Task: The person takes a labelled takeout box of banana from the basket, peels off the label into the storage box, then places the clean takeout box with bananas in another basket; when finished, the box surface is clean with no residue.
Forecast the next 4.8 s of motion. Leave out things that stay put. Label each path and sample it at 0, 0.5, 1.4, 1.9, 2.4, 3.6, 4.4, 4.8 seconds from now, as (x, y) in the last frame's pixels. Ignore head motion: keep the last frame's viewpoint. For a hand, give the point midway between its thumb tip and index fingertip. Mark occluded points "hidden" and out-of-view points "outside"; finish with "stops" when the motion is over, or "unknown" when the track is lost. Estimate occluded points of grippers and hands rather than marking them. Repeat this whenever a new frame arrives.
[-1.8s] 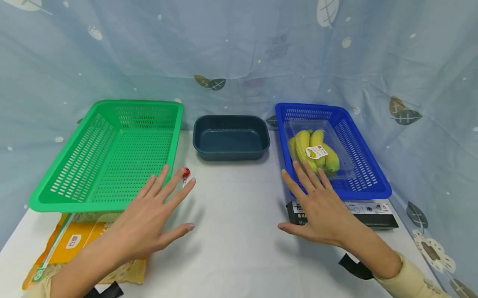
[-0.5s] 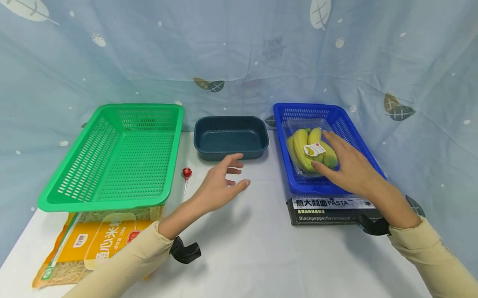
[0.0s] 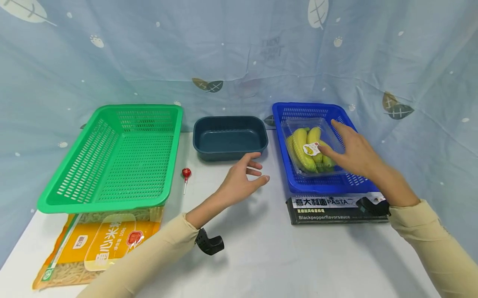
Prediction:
clear plastic box of bananas: (313, 148) (313, 148) (313, 148) (313, 148) (312, 148) (324, 123) (302, 122) (291, 129)
white banana sticker label: (313, 149) (313, 149) (313, 149) (313, 148) (311, 148) (320, 124) (297, 126) (285, 128)
left hand: (264, 166) (276, 161) (287, 163) (287, 163) (287, 163) (282, 147) (272, 134) (260, 135)
right hand: (326, 132) (329, 123) (325, 117) (323, 122) (325, 125) (358, 100) (341, 100) (337, 110)

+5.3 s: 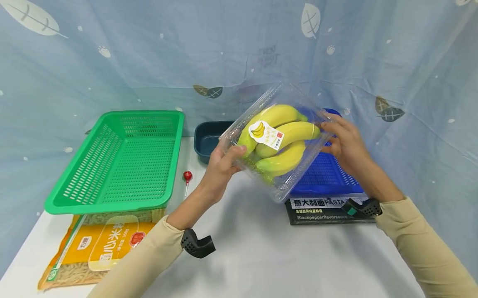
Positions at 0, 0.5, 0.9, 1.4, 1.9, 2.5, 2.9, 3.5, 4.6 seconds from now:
clear plastic box of bananas: (276, 141) (262, 147) (251, 155) (242, 168) (240, 192) (240, 210) (234, 207) (232, 199) (232, 197)
white banana sticker label: (266, 135) (251, 138) (238, 145) (227, 159) (224, 180) (227, 196) (221, 194) (221, 187) (220, 183)
left hand: (241, 137) (216, 137) (202, 143) (191, 150) (192, 171) (201, 191) (198, 187) (198, 181) (199, 188)
right hand: (319, 118) (307, 138) (300, 155) (292, 176) (287, 201) (282, 219) (270, 217) (270, 204) (271, 198)

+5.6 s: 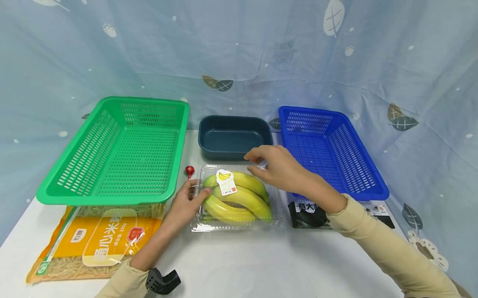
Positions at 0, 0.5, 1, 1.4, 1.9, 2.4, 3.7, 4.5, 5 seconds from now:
white banana sticker label: (226, 182) (226, 182) (226, 183) (225, 185) (225, 186) (228, 188) (261, 187) (266, 157) (259, 145)
left hand: (202, 186) (203, 186) (203, 186) (203, 186) (203, 186) (203, 187) (206, 188) (196, 145) (199, 126)
right hand: (245, 165) (231, 168) (218, 174) (219, 178) (221, 175) (225, 178) (265, 189) (268, 152) (259, 138)

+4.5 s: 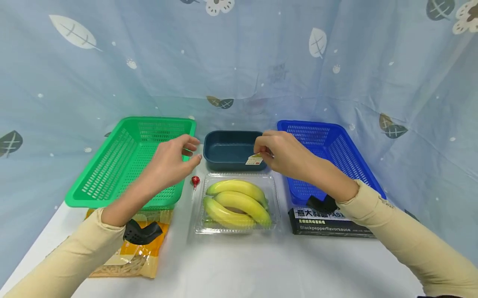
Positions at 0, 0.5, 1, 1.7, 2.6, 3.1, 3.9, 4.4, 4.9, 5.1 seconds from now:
white banana sticker label: (255, 160) (251, 151) (248, 149) stops
left hand: (197, 151) (202, 137) (209, 136) (209, 141) (208, 144) (208, 145) (211, 147) (216, 141) (217, 148) (217, 153)
right hand: (257, 156) (252, 145) (248, 143) (246, 144) (245, 145) (243, 142) (246, 141) (247, 143) (253, 147) (256, 151)

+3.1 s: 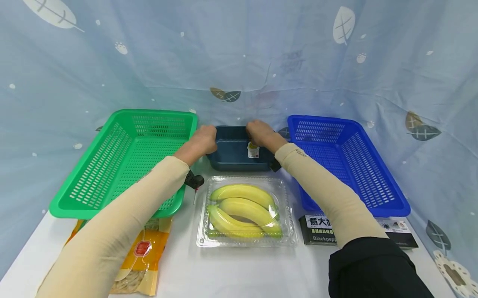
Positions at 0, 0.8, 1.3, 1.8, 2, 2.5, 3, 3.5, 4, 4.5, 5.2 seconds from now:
left hand: (211, 144) (215, 146) (221, 140) (222, 149) (222, 155) (221, 164) (218, 175) (218, 182) (212, 180) stops
right hand: (250, 140) (253, 139) (256, 143) (264, 148) (267, 154) (273, 171) (278, 195) (285, 207) (289, 217) (285, 217) (295, 222)

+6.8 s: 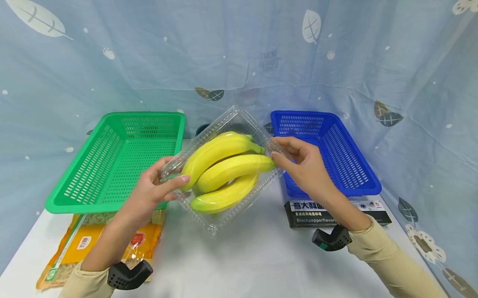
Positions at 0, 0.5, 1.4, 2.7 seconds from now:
clear plastic box of bananas: (223, 171) (198, 161) (146, 146) (125, 146)
left hand: (183, 169) (155, 166) (104, 158) (76, 156)
right hand: (270, 148) (242, 130) (190, 108) (159, 115)

